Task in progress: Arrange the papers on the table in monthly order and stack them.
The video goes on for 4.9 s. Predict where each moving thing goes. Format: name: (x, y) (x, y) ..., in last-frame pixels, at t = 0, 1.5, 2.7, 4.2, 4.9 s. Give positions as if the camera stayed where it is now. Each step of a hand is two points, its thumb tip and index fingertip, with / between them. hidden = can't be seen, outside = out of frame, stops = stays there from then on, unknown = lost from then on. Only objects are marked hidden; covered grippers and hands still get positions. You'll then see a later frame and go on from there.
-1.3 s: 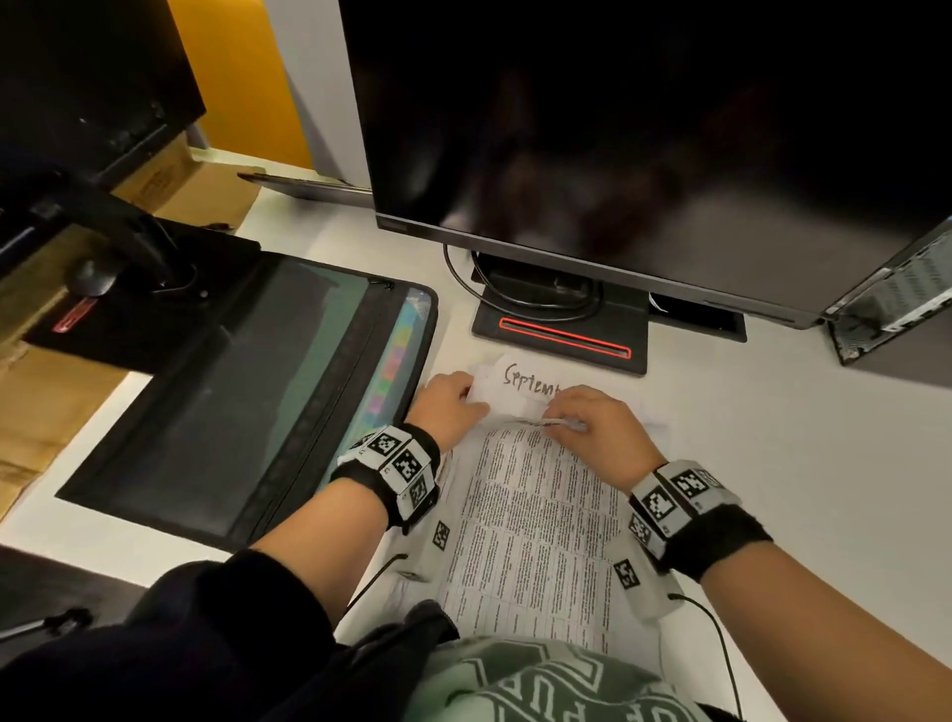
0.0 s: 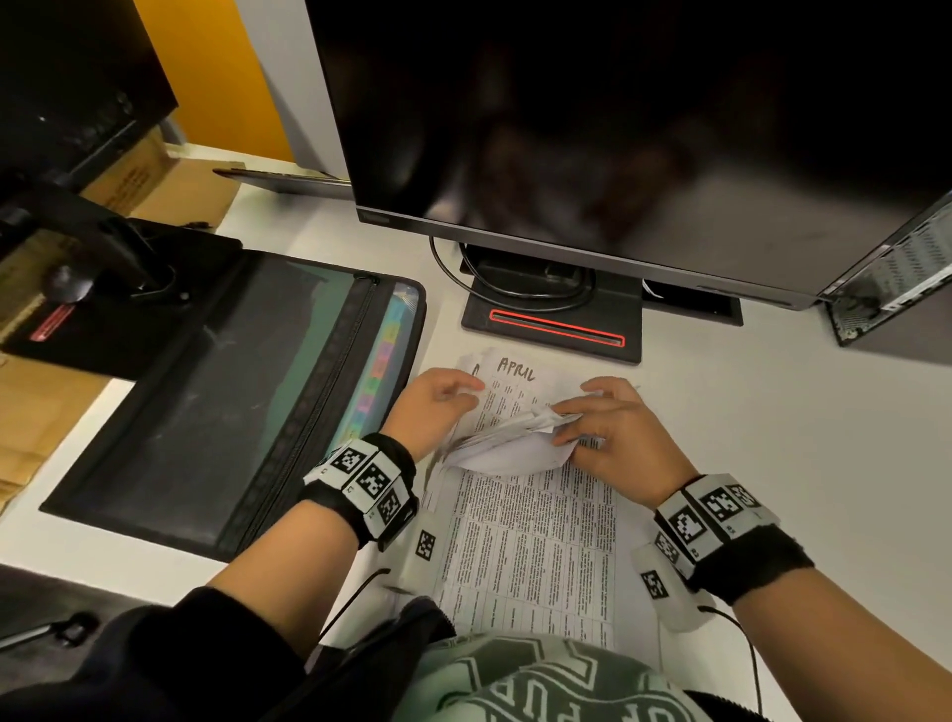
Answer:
printed sheets labeled February: hidden (503, 386) hidden (476, 356) (450, 339)
left hand: (475, 398)/(486, 389) (480, 394)/(468, 360) (485, 397)/(463, 352) (473, 390)/(491, 360) (365, 260)/(404, 241)

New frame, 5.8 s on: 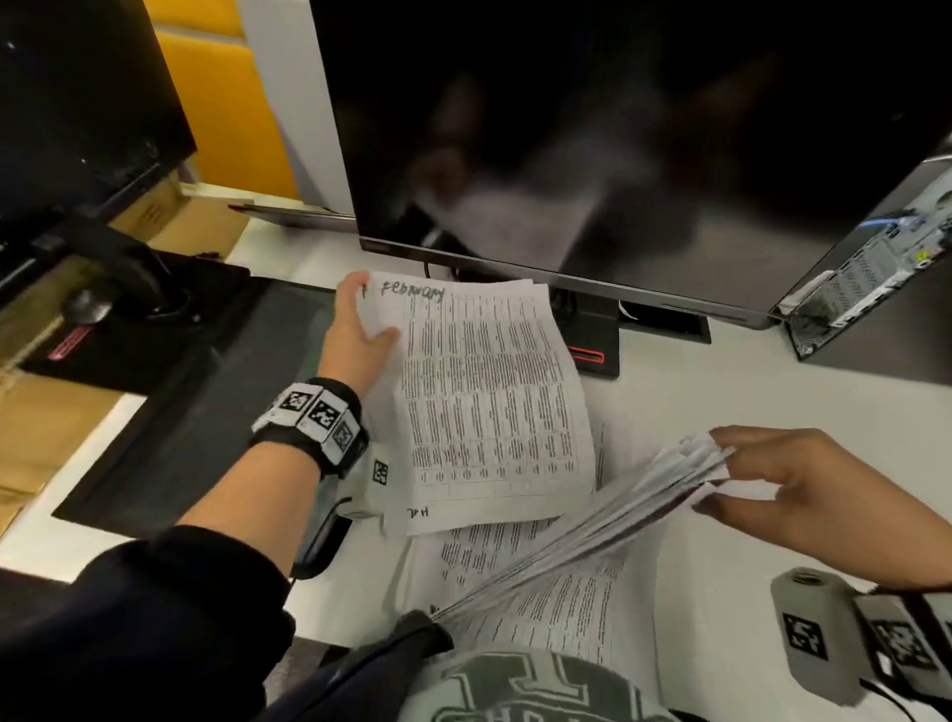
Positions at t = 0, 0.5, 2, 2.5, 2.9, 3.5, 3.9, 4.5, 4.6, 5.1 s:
stack of printed papers: (558, 566) (551, 551) (537, 527) (533, 519) (596, 554) (528, 517) (529, 536) (539, 545) (536, 548) (503, 531)
printed sheets labeled February: (476, 402) (520, 440) (488, 377) (328, 259) (482, 355) (470, 386) hidden hidden hidden hidden
left hand: (392, 328)/(370, 276) (467, 417)/(457, 402) (435, 353)/(424, 349) (237, 213)/(222, 184) (414, 311)/(405, 291) (510, 431)/(499, 428) (510, 462)/(510, 450) (490, 457)/(475, 425) (488, 448)/(477, 441) (453, 398)/(459, 405)
right hand: (686, 500)/(667, 500) (646, 486)/(628, 477) (578, 444)/(552, 435) (562, 416)/(553, 411) (666, 440)/(652, 446) (546, 389)/(540, 381) (556, 437)/(540, 421) (577, 449)/(552, 441) (574, 449)/(557, 445) (541, 457)/(528, 449)

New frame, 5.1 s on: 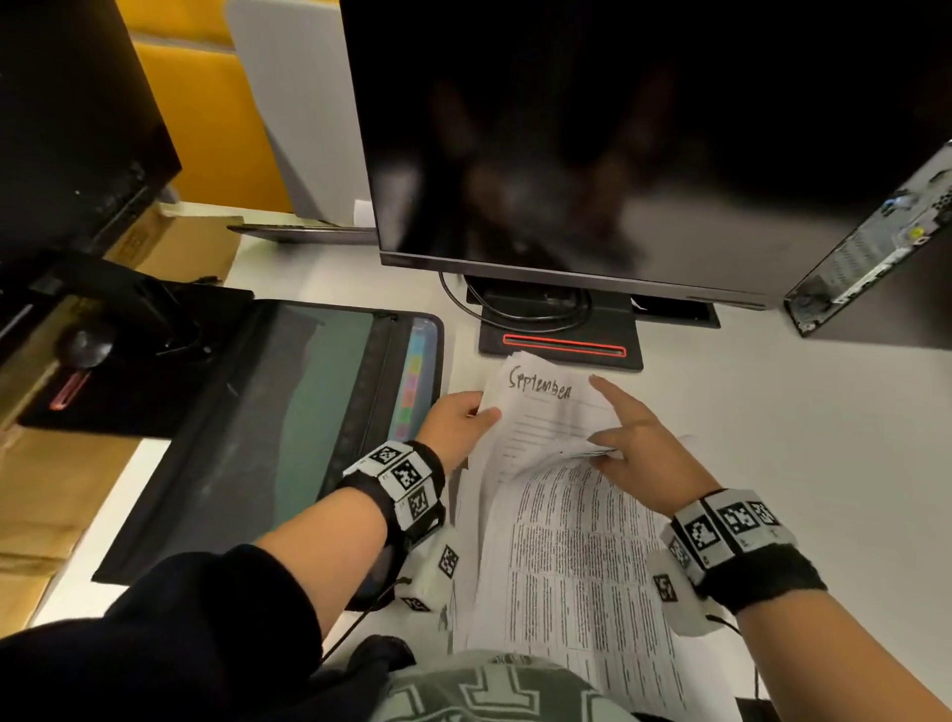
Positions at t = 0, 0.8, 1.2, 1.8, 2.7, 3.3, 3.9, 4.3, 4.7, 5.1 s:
stack of printed papers: (565, 536) (570, 543) (573, 542) (578, 542) (582, 549) (585, 548) (579, 538) (576, 544) (586, 559) (657, 568)
printed sheets labeled April: hidden hidden hidden (525, 404) (527, 387) (525, 413) (496, 407) (435, 334) (376, 257) (555, 428)
left hand: (497, 408)/(503, 415) (514, 438)/(533, 415) (508, 421)/(500, 381) (494, 398)/(491, 413) (518, 407)/(534, 387) (515, 392)/(516, 391) (489, 430)/(487, 393) (383, 326)/(379, 296) (301, 274)/(281, 215) (515, 427)/(479, 349)
right hand: (593, 458)/(577, 451) (581, 464)/(563, 453) (596, 463)/(570, 452) (595, 470)/(563, 454) (591, 472)/(562, 456) (578, 461)/(550, 452) (579, 444)/(553, 435) (565, 434)/(545, 431) (620, 460)/(606, 459) (702, 465)/(698, 470)

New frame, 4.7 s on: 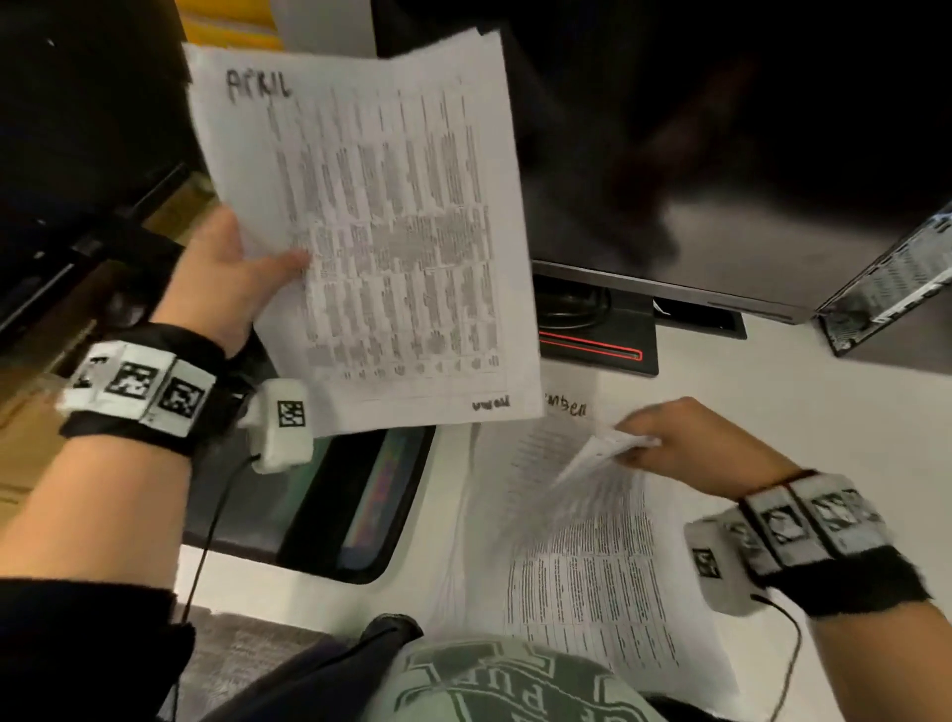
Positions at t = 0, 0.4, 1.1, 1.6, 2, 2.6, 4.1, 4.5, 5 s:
stack of printed papers: (573, 558) (639, 573) (576, 551) (576, 541) (571, 542) (573, 543) (580, 554) stops
printed sheets labeled April: (387, 238) (557, 425) hidden hidden hidden hidden hidden hidden hidden
left hand: (312, 250)/(297, 191) (516, 421)/(487, 340) (474, 433)/(507, 413) (505, 433)/(511, 419) (507, 414)/(519, 420) (528, 431)/(522, 390) (524, 422)/(513, 405) (521, 424)/(518, 386) (525, 445)/(529, 433)
right hand: (618, 463)/(604, 460) (698, 475)/(690, 478) (599, 435)/(606, 414) (602, 463)/(586, 450) (608, 483)/(597, 473) (611, 479)/(594, 467) (625, 500)/(602, 492) (621, 497)/(600, 490) (627, 502)/(604, 491)

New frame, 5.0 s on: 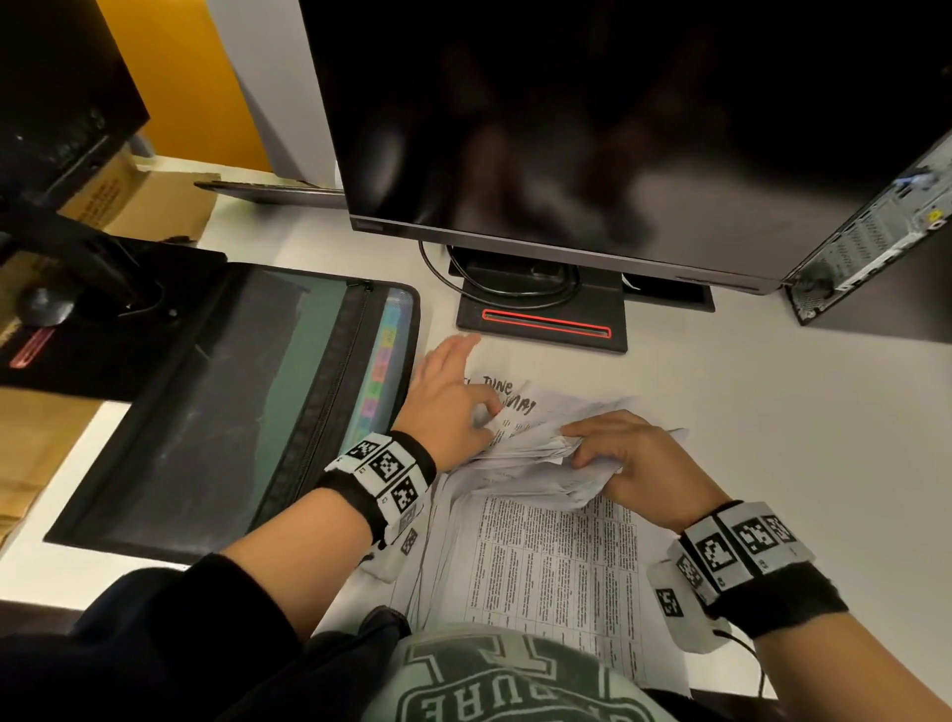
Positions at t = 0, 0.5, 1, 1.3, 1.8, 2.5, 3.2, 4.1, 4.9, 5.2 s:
stack of printed papers: (547, 539) (546, 537) (546, 537) (548, 534) (546, 532) (545, 527) (546, 526) (562, 570) (560, 532) (563, 525)
printed sheets labeled May: (528, 414) (522, 413) (521, 410) (517, 408) (517, 409) (511, 403) (439, 360) (433, 331) (547, 379) (545, 362)
left hand: (492, 431)/(496, 419) (489, 422)/(491, 413) (496, 427)/(496, 394) (489, 418)/(486, 417) (488, 432)/(472, 438) (474, 407)/(473, 404) (385, 299)/(385, 281) (342, 275)/(344, 262) (511, 413)/(455, 303) (507, 418)/(528, 395)
right hand: (595, 483)/(572, 475) (594, 485)/(573, 476) (596, 482)/(572, 475) (592, 478)/(570, 457) (596, 475)/(572, 463) (581, 449)/(569, 443) (559, 424)/(542, 397) (665, 493)/(643, 496) (636, 435)/(606, 418) (641, 428)/(615, 404)

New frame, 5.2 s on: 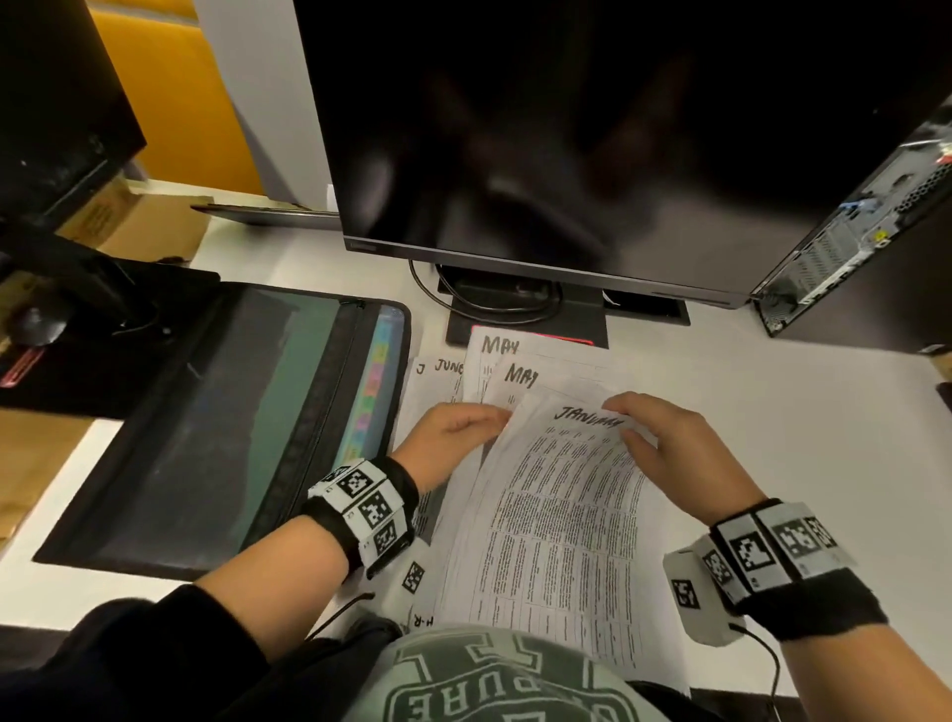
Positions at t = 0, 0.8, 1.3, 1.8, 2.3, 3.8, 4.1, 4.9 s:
stack of printed papers: (553, 529) (555, 532) (559, 532) (556, 543) (563, 545) (583, 584) (613, 530) (557, 525)
printed sheets labeled June: (436, 381) (436, 381) (436, 381) (443, 428) (459, 423) (519, 418) (498, 428) hidden
left hand: (498, 426)/(517, 405) (496, 403)/(499, 417) (522, 441)/(506, 363) (440, 398)/(432, 376) (440, 420)/(429, 404) (461, 357)/(460, 332) (498, 431)/(495, 408) (511, 445)/(519, 425)
right hand: (625, 433)/(600, 411) (608, 440)/(593, 419) (585, 438)/(600, 324) (599, 467)/(575, 457) (611, 480)/(581, 449) (661, 499)/(647, 489) (674, 432)/(688, 430) (570, 422)/(562, 365)

